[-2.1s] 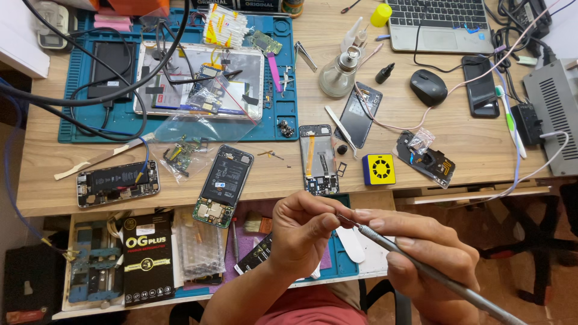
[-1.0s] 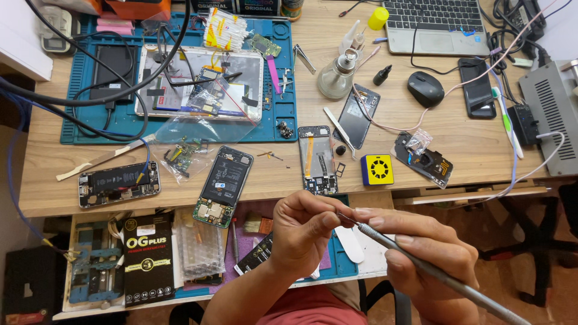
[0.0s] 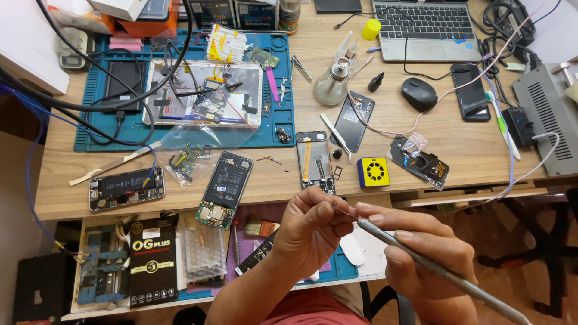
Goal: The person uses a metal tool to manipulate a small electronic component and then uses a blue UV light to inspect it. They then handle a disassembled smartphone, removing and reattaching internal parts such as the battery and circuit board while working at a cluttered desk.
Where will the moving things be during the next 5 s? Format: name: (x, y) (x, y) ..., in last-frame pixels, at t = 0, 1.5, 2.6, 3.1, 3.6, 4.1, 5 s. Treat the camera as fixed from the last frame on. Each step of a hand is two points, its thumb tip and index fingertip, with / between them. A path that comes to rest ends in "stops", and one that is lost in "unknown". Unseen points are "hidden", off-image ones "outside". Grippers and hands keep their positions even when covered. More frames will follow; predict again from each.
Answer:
silver double-ended metal tool: (438, 269) (436, 266) (425, 224) (408, 234) (408, 249) (410, 250) (414, 257)
tiny electronic component: (333, 206) (350, 141) (342, 222) stops
left hand: (328, 207)/(329, 207) (341, 154)/(344, 146) (337, 228)/(331, 223) stops
right hand: (398, 256)/(405, 236) (389, 241)/(391, 235) (382, 232)/(385, 221) (370, 239)/(374, 228) (367, 244)/(372, 233) (367, 248)/(372, 237) (367, 248)/(372, 240)

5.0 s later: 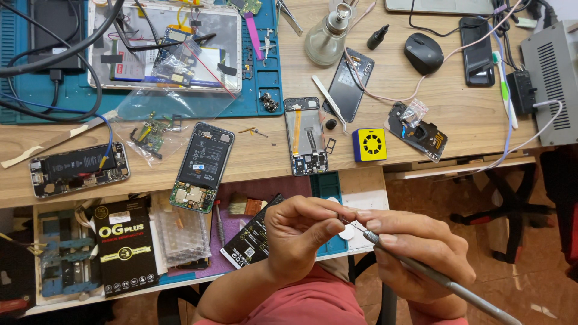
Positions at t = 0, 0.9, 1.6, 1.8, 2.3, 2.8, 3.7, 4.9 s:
silver double-ended metal tool: (452, 285) (478, 291) (422, 261) (409, 250) (352, 225) (318, 232) (318, 218) (318, 218)
tiny electronic component: (343, 219) (336, 202) (330, 138) (344, 140) (443, 140) (482, 130) (299, 175) (318, 178)
blue and yellow UV lamp: (369, 144) (369, 144) (369, 144) (369, 144) (369, 144) (369, 144) (369, 144) (350, 186)
left hand: (340, 226)/(330, 220) (329, 207)/(329, 207) (319, 147)/(325, 142) (332, 150)/(337, 149) (418, 150)/(429, 147) (455, 143)/(469, 140) (292, 181)/(290, 178) (312, 181)/(306, 176)
right hand: (377, 251)/(384, 243) (407, 252)/(425, 245) (362, 232)/(361, 224) (353, 232)/(350, 228) (330, 239)/(349, 240) (327, 245)/(339, 240) (341, 199)/(350, 197) (342, 223)/(370, 169)

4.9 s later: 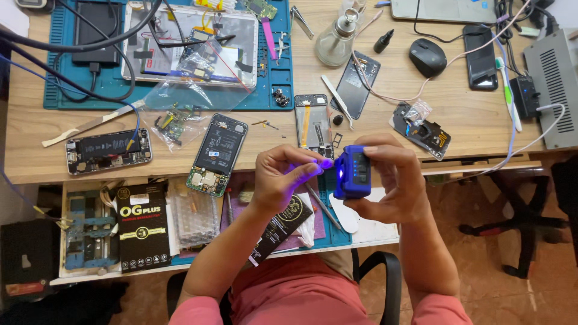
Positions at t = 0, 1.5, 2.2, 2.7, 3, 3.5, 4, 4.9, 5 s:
blue and yellow UV lamp: (353, 172) (343, 180) stops
left hand: (318, 167)/(313, 162) (318, 181)/(328, 181) (320, 180)/(329, 182) (320, 180)/(327, 183) (321, 180)/(327, 183) (321, 180)/(328, 182) (326, 179)/(329, 180) stops
right hand: (345, 203)/(371, 152) (336, 202)/(358, 169) (340, 204)/(362, 169) (337, 204)/(361, 165) (338, 205)/(361, 164) (338, 205)/(360, 164) (337, 208)/(363, 165) (340, 206)/(363, 166) (340, 208)/(360, 170)

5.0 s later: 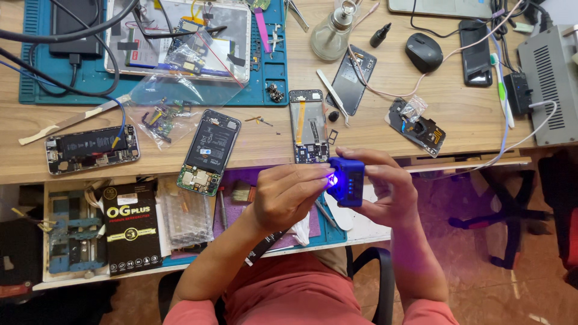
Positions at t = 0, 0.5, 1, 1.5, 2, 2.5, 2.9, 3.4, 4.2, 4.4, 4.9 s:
tiny electronic component: hidden hidden hidden (306, 168) (304, 162) (310, 161) (312, 160) (322, 170) (335, 174) (336, 176) (339, 166)
blue and yellow UV lamp: (347, 181) (347, 182) (350, 176) (376, 132) stops
opened smartphone with battery and green circuit board: (209, 153) (209, 153) (209, 153) (209, 153) (209, 153) (209, 153) (209, 153) (209, 153) (219, 160) (226, 163) (293, 159)
left hand: (326, 185)/(333, 183) (329, 185)/(333, 183) (335, 179)/(337, 182) (299, 163)/(297, 161) (297, 161)/(298, 157) (298, 158)/(302, 159) (303, 158)/(305, 159) (308, 170)/(311, 155) (233, 178)/(200, 144) (248, 188)/(200, 140) (298, 160)/(287, 142)
right hand: (339, 210)/(361, 172) (335, 206)/(356, 176) (338, 196)/(357, 165) (367, 142)/(384, 122) (330, 173)/(337, 158) (314, 162)/(316, 161) (314, 167)/(312, 164) (321, 168)/(324, 166) (345, 174)/(343, 171) (345, 177)/(345, 174) (349, 167)/(344, 166)

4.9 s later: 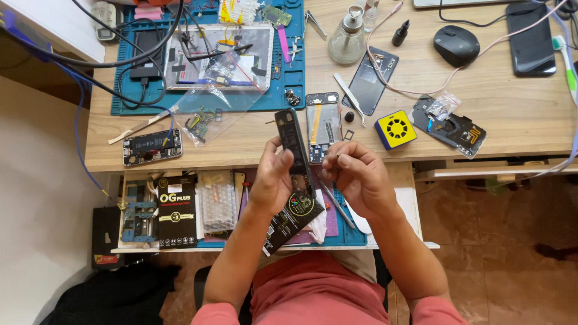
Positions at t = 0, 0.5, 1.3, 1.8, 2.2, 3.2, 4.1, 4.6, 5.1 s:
tiny electronic component: (332, 158) (314, 150) (296, 149) (294, 149) hidden hidden hidden hidden hidden
opened smartphone with battery and green circuit board: (294, 153) (289, 141) (268, 142) (267, 142) (269, 142) (274, 141) (273, 143) (275, 144) (278, 146)
left hand: (291, 151)/(290, 138) (285, 136)/(281, 136) (277, 146)/(264, 144) (276, 147)/(263, 144) (276, 145)/(265, 144) (280, 139)/(275, 136) (284, 142)/(275, 138) (287, 143)/(277, 138) (290, 143)/(281, 137)
right hand: (342, 159)/(338, 159) (321, 149)/(322, 149) (299, 149)/(300, 148) (297, 151)/(298, 148) (291, 151)/(292, 148) (306, 150)/(296, 143) (298, 156)/(294, 154) (299, 158)/(297, 156) (305, 159)/(302, 153)

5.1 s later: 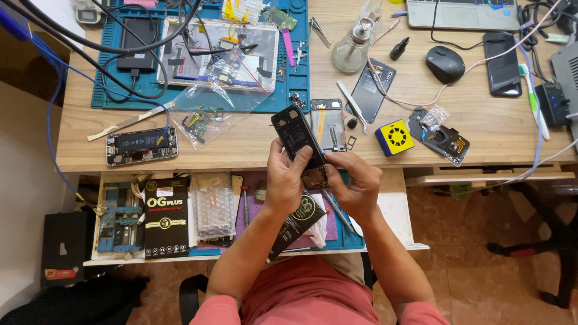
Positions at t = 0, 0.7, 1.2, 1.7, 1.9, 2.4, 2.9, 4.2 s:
opened smartphone with battery and green circuit board: (301, 148) (300, 146) (295, 144) (294, 149) (295, 150) (292, 159) (291, 185) (307, 181)
left hand: (308, 146)/(296, 139) (304, 143)/(293, 139) (298, 141)/(286, 140) (301, 146)/(284, 139) (303, 149)/(286, 139) (300, 158)/(285, 148) (298, 188)/(283, 177) (304, 271)/(316, 271)
right hand: (327, 163)/(325, 157) (336, 165)/(327, 154) (322, 167)/(329, 149) (327, 162)/(333, 147) (329, 162)/(330, 151) (324, 170)/(327, 150) (315, 178)/(316, 169) (337, 177)/(338, 160)

